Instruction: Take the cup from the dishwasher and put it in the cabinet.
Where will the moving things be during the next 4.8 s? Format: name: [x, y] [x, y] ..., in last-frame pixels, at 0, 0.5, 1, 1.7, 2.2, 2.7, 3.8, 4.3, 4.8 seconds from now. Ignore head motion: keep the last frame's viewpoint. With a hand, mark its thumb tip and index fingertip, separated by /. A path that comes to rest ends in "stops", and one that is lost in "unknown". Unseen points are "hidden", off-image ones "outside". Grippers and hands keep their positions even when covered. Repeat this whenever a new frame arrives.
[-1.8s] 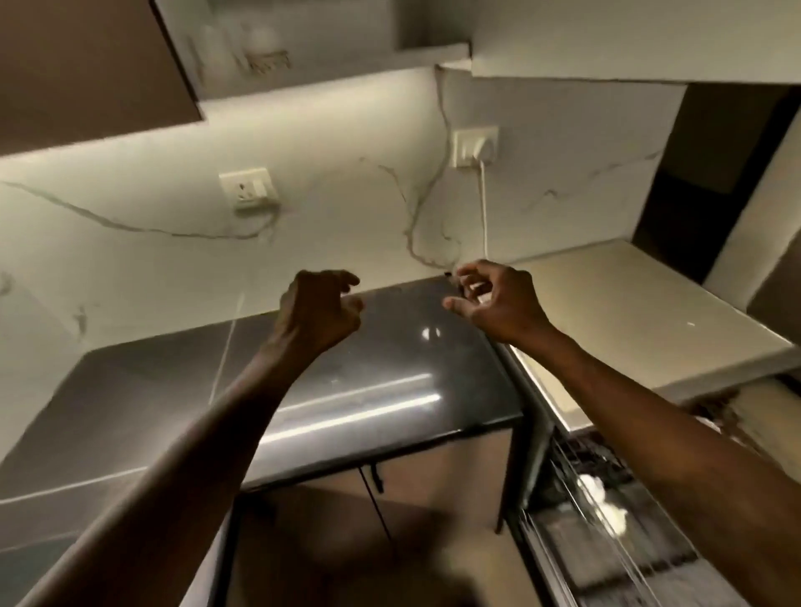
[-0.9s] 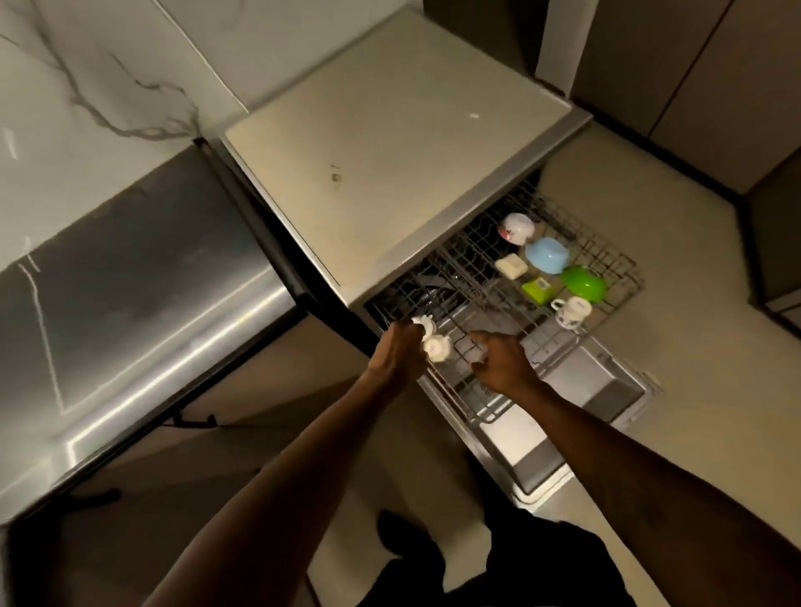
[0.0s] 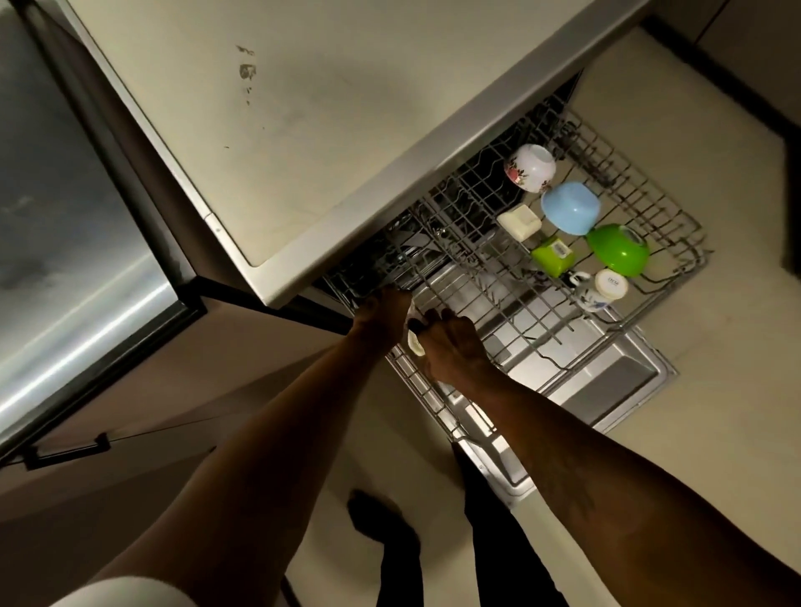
white cup with patterned rim: [409, 310] [414, 310] [431, 317] [251, 348] outside hidden hidden hidden hidden
white cup with orange motif: [417, 342] [427, 335] [459, 336] [314, 348] outside hidden hidden hidden hidden
left hand: [401, 326]/[404, 302] [414, 330]/[411, 307] [423, 341]/[420, 323] [172, 432]/[159, 355] unknown
right hand: [429, 357]/[417, 322] [436, 359]/[423, 308] [460, 364]/[451, 317] [304, 420]/[266, 337] unknown

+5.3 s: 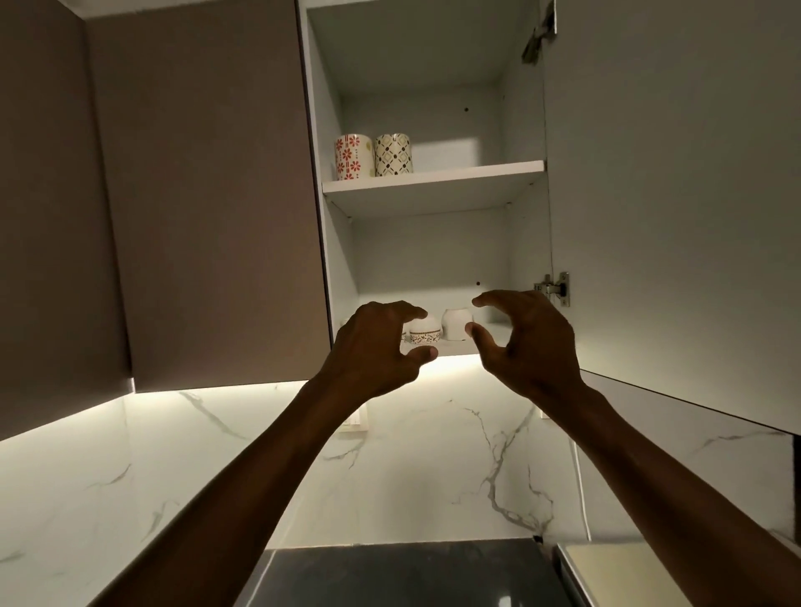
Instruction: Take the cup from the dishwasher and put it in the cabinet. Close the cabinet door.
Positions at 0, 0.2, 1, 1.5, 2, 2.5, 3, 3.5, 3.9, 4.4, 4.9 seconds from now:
brown cabinet door with paper drawing: [682, 194] [682, 194] outside outside [431, 187] [374, 223] [348, 248] [345, 254] [536, 132] stops
plain brown cabinet door: [213, 198] [213, 198] [213, 198] [213, 198] [213, 198] [213, 198] [213, 198] [213, 198] [213, 198] [213, 198] [233, 241]
left hand: [439, 350]/[425, 309] [497, 370]/[471, 319] outside outside/[747, 333] [367, 381]/[368, 353] [309, 354]/[315, 338] [307, 350]/[307, 324] [317, 351]/[312, 319] [249, 349]/[238, 324] [134, 377]/[124, 384] [140, 368]/[134, 379]
right hand: [473, 330]/[482, 303] [530, 345]/[535, 311] outside outside [362, 345]/[408, 291] [319, 333]/[343, 294] [313, 328]/[329, 296] [318, 326]/[332, 297] [261, 340]/[268, 312] [174, 386]/[173, 349] [203, 384]/[153, 351]

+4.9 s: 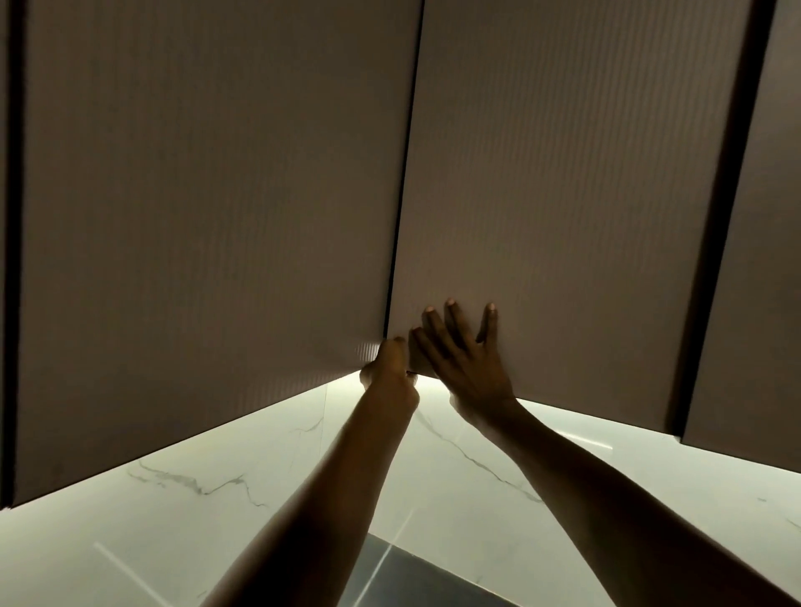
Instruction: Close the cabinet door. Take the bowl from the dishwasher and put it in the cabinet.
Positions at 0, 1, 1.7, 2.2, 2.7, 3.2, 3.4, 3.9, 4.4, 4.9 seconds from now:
plain brown cabinet door: [557, 200] [632, 166] outside outside outside outside outside outside outside outside
left hand: [410, 339]/[394, 349] [401, 392]/[425, 390] unknown
right hand: [463, 375]/[426, 323] [474, 483]/[495, 393] outside outside unknown

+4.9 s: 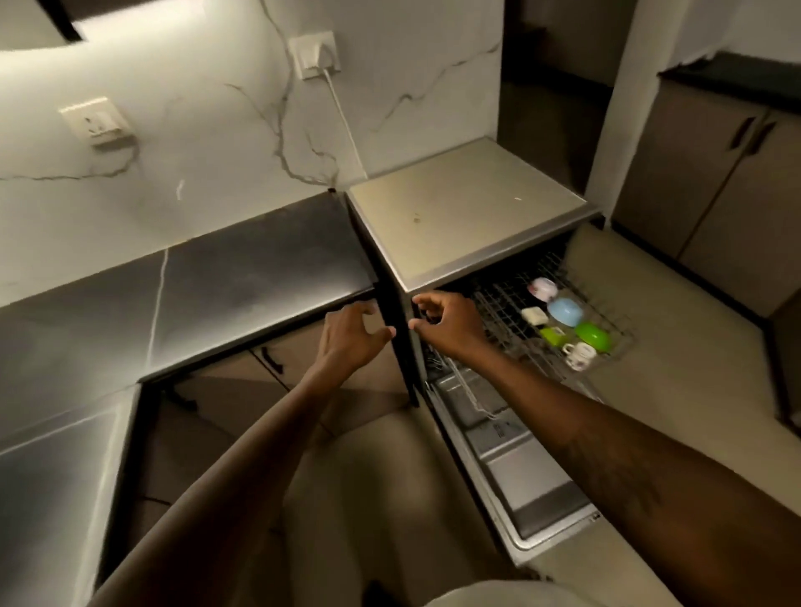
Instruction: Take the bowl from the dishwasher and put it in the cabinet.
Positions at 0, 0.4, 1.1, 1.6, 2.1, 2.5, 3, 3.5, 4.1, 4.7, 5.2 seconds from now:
light blue bowl: [564, 310] [564, 310] [564, 310] [564, 310] [581, 313] [573, 318] [543, 300] [498, 301] [308, 342] [97, 315] outside
round green bowl: [593, 337] [593, 337] [593, 337] [591, 341] [583, 345] [588, 347] [573, 312] [536, 299] [363, 311] [156, 277] outside
left hand: [400, 325]/[378, 310] [502, 349]/[482, 332] [555, 315]/[551, 301] [580, 317]/[569, 295] [583, 325]/[572, 297] [572, 328]/[561, 302] [552, 314]/[531, 292] [513, 319]/[479, 284] [326, 367]/[277, 324] [124, 335]/[59, 300] outside
right hand: [412, 324]/[416, 303] [509, 336]/[511, 317] [584, 325]/[585, 309] [613, 341]/[603, 335] [603, 344]/[598, 333] [598, 339]/[593, 329] [582, 319]/[575, 287] [543, 313]/[539, 271] [360, 345]/[360, 282] [142, 307]/[135, 242] outside

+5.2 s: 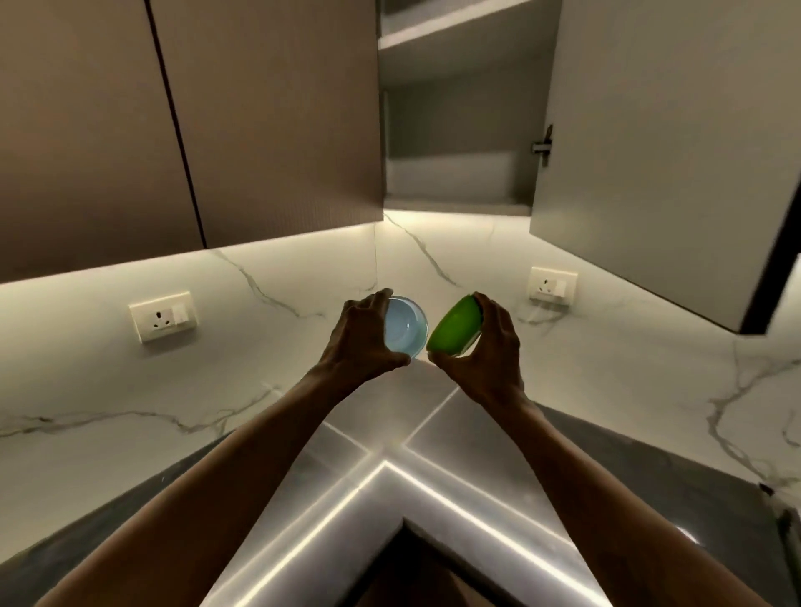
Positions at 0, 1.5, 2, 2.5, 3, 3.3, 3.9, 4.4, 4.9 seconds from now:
light blue bowl: [403, 327] outside outside outside outside outside outside outside hidden
round green bowl: [456, 327] outside outside outside outside outside outside hidden hidden
left hand: [415, 357]/[388, 289] outside outside outside/[471, 2] outside [432, 38]/[420, 8] [371, 200]/[358, 159] [391, 334]/[389, 293] [482, 589]/[488, 518]
right hand: [431, 349]/[476, 294] outside unknown

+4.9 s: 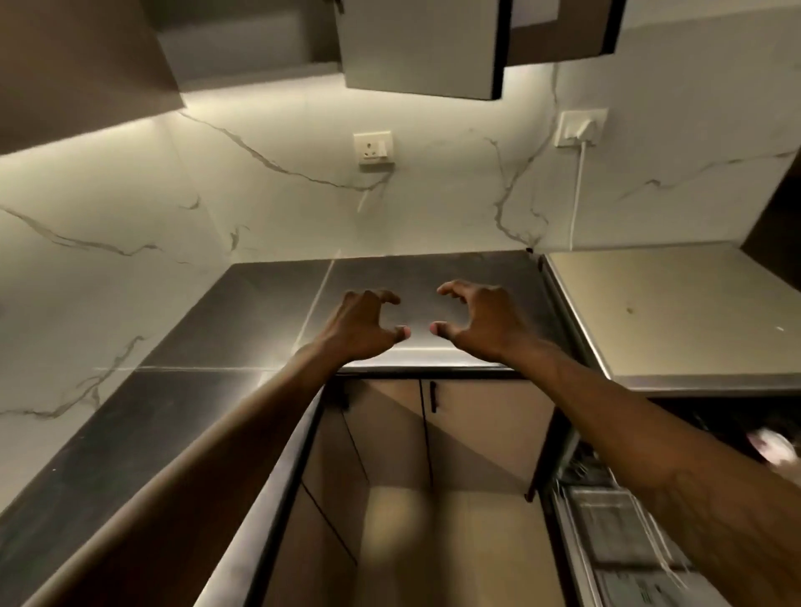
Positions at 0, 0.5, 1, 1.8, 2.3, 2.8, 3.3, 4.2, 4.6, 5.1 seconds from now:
white bowl with red flowers: [772, 446] [772, 446] [772, 446] [786, 458] outside [788, 443] [653, 414] [269, 297] [219, 140] [200, 31]
left hand: [416, 333]/[404, 302] [658, 393]/[643, 368] [785, 428]/[778, 419] [763, 463]/[747, 470] [782, 458]/[781, 460] [749, 436]/[759, 442] [621, 415]/[617, 415] [250, 281]/[236, 302] [192, 118]/[182, 138] [179, 37]/[159, 3]
right hand: [433, 330]/[442, 292] [678, 406]/[679, 380] outside [779, 461]/outside [782, 466]/outside [772, 454]/[785, 427] [638, 446]/[650, 385] [256, 338]/[261, 250] [214, 173]/[213, 99] [188, 58]/outside

